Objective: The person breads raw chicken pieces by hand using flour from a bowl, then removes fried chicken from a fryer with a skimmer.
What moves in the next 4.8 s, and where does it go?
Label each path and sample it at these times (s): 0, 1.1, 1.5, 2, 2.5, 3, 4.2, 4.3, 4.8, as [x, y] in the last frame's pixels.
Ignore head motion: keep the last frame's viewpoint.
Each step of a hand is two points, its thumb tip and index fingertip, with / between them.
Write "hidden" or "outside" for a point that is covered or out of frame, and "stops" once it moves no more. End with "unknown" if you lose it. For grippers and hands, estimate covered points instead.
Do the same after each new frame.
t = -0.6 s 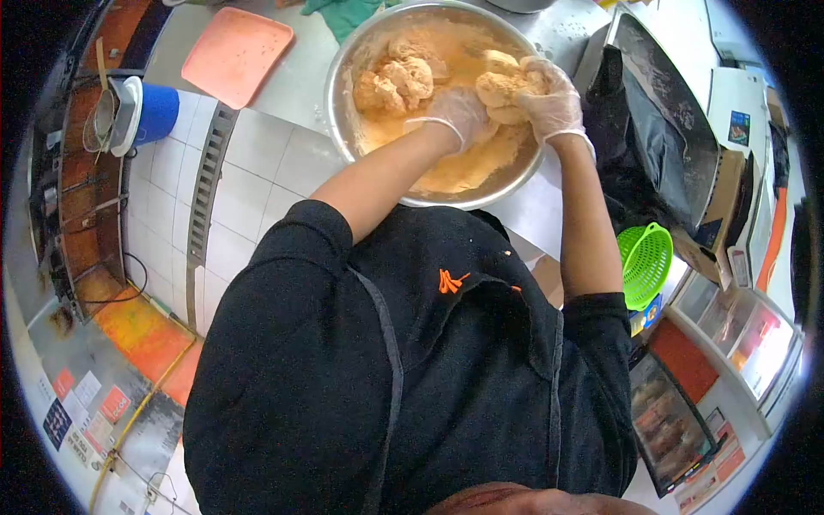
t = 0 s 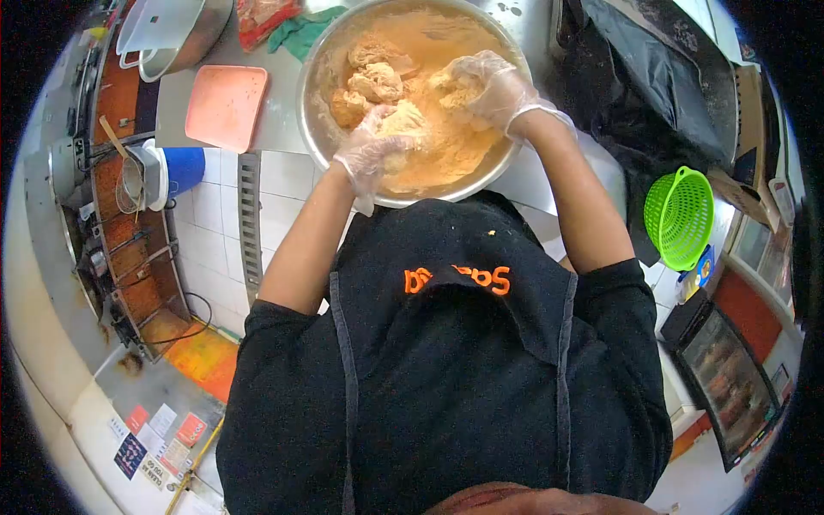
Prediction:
bunch of floured chicken pieces: [457, 88] [447, 112] [431, 127] [434, 124] [448, 87] [448, 83] outside outside outside
left hand: [415, 141]/[409, 117] [393, 134]/[374, 111] [419, 126]/[422, 130] [401, 137]/[398, 132] [437, 139]/[427, 129] [439, 168]/[430, 162] [426, 172]/[417, 162] [424, 171]/[418, 162] [418, 167]/[419, 160]
right hand: [460, 106]/[458, 70] [448, 123]/[443, 100] [437, 137]/[430, 106] [447, 122]/[445, 96] [470, 79]/[468, 54] [466, 82]/[462, 56] outside outside outside

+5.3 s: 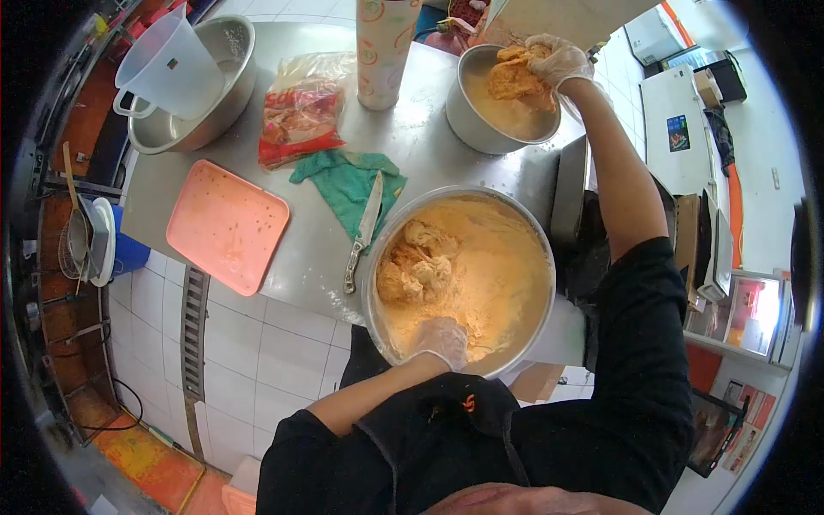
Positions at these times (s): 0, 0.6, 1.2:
bunch of floured chicken pieces: [518, 77] [534, 64] [626, 27]
right hand: [530, 60]/[529, 44] [549, 43]/[546, 26] outside

